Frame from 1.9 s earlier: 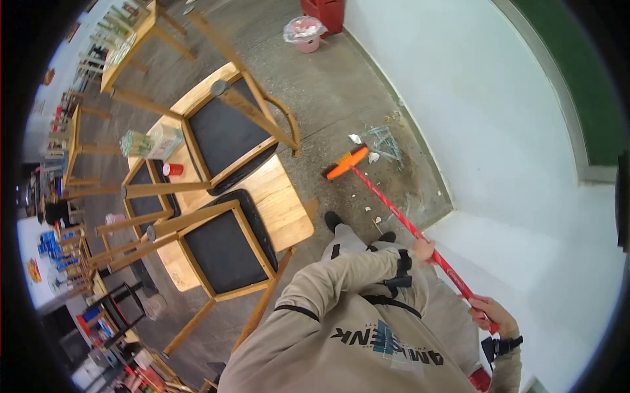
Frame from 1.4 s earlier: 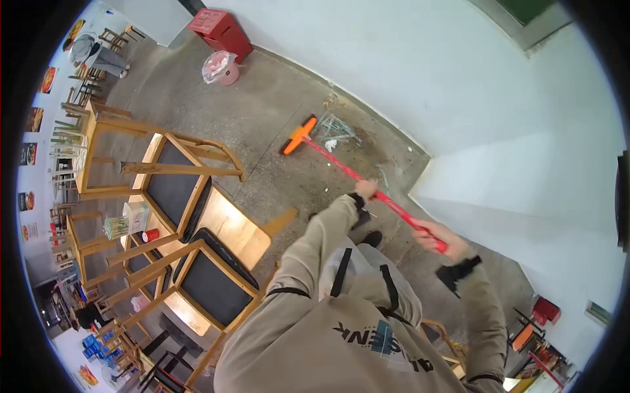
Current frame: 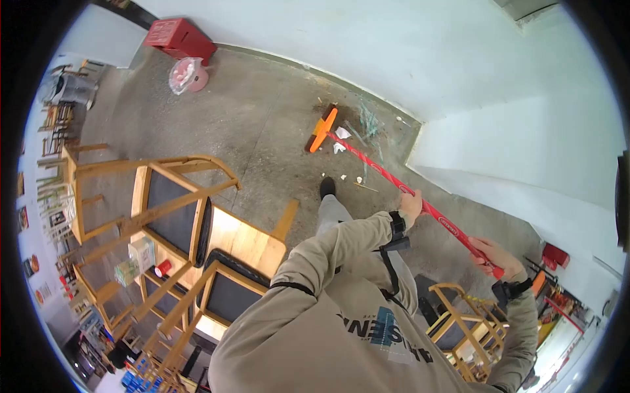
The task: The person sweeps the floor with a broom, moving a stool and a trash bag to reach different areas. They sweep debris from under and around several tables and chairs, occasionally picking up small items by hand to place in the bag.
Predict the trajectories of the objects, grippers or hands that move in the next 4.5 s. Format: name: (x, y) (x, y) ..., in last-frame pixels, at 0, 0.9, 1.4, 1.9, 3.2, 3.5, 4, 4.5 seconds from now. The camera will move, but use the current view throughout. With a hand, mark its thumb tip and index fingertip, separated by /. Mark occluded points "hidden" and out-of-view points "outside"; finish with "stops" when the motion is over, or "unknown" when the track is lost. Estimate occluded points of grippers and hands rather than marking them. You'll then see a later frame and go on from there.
broom with red handle and orange head: (389, 177) (457, 227) (450, 242) (439, 231) (384, 193) (416, 162) (332, 168) (370, 141)
left hand: (417, 190)/(419, 201) (439, 199)/(445, 202) (458, 211)/(473, 215) (449, 203)/(454, 200) (400, 180)/(406, 186) (445, 160)/(453, 170) (375, 167)/(382, 174) (413, 142)/(420, 155)
right hand: (474, 239)/(469, 248) (502, 258)/(504, 261) (527, 292)/(529, 274) (507, 252)/(508, 243) (463, 216)/(466, 224) (508, 210)/(500, 212) (430, 193)/(422, 202) (470, 236)/(462, 225)

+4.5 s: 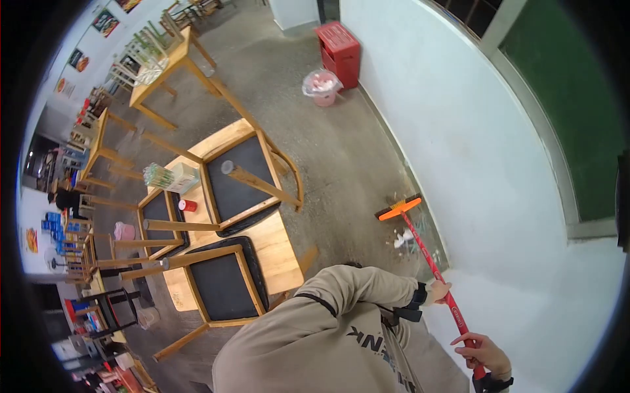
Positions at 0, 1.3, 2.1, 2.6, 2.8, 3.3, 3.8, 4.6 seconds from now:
broom with red handle and orange head: (433, 267) (416, 121) (323, 34) (250, 5) (237, 4) (212, 17) (188, 46) (128, 78)
left hand: (450, 283)/(448, 294) (427, 122)/(427, 124) (300, 83)/(302, 85) (267, 52)/(268, 54) (256, 58)/(257, 57) (229, 59)/(230, 60) (164, 87)/(168, 91) (137, 121)/(140, 125)
right hand: (459, 352)/(457, 346) (495, 95)/(468, 99) (319, 6)/(325, 15) outside/(254, 3) outside (199, 2)/(206, 5) (177, 45)/(183, 45) (123, 83)/(127, 80)

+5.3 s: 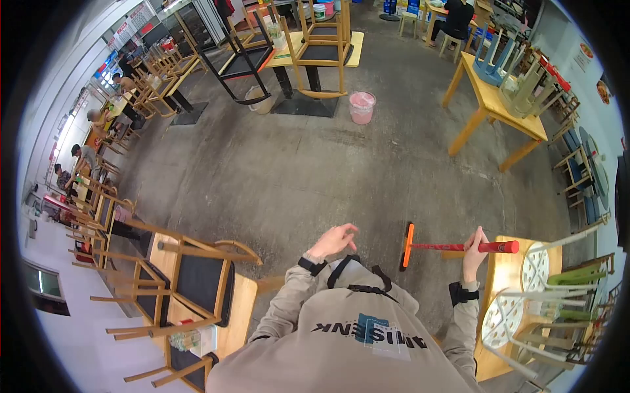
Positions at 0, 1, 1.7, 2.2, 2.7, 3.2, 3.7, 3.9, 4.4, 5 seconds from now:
broom with red handle and orange head: (455, 247) (468, 104) (449, 50) (423, 51) (426, 49) (426, 48) (416, 31) (397, 40) (391, 49) (411, 42)
left hand: (353, 236)/(355, 232) (379, 104)/(377, 104) (401, 70)/(401, 73) (408, 36)/(411, 42) (424, 23)/(430, 31) (430, 17)/(434, 24) (431, 15)/(430, 16) (423, 23)/(418, 23) (398, 35)/(397, 38) (399, 44)/(398, 47)
right hand: (480, 228)/(473, 242) (473, 85)/(475, 94) (447, 42)/(449, 47) (418, 50)/(421, 53) (425, 70)/(422, 70) (423, 71)/(418, 74) (406, 45)/(406, 46) (396, 40)/(396, 42) (401, 53)/(402, 56) (437, 45)/(439, 48)

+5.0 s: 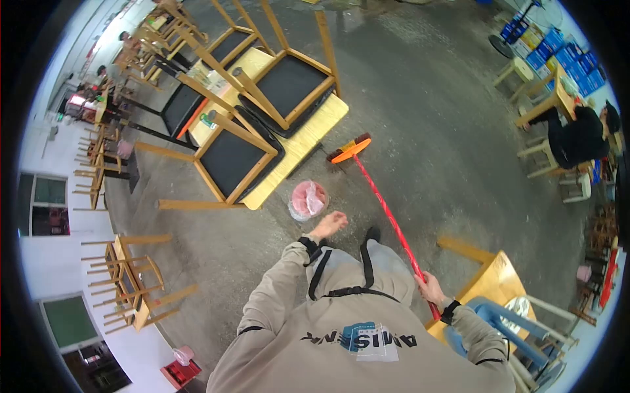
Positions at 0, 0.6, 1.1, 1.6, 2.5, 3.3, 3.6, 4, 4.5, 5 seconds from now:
broom with red handle and orange head: (390, 216) (365, 180) (358, 167) (367, 181) (379, 179) (402, 192) (370, 213) (321, 261) (298, 290) (347, 259)
left hand: (344, 218)/(345, 217) (376, 187)/(368, 201) (376, 189)/(363, 189) (390, 224)/(383, 228) (392, 216)/(387, 217) (414, 224)/(409, 229) (370, 252)/(370, 254) (293, 319)/(296, 319) (252, 356)/(247, 356) (298, 315)/(289, 315)
right hand: (414, 275)/(416, 276) (386, 223)/(385, 225) (383, 214)/(378, 220) (394, 239)/(388, 239) (410, 230)/(401, 229) (411, 246)/(408, 244) (380, 249)/(375, 255) (314, 265)/(321, 266) (290, 297)/(291, 298) (342, 258)/(343, 258)

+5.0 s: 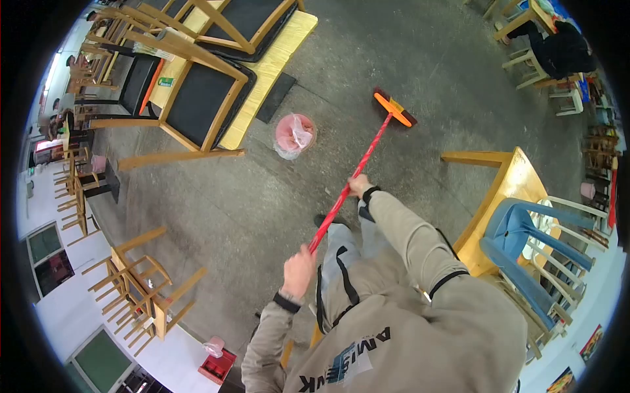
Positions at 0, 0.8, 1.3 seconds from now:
broom with red handle and orange head: (356, 174) (390, 107) (379, 138)
left hand: (316, 253)/(304, 257) (369, 175)/(356, 184) (352, 212)/(340, 218)
right hand: (348, 179)/(349, 180) (378, 120)/(381, 116) (364, 156)/(372, 151)

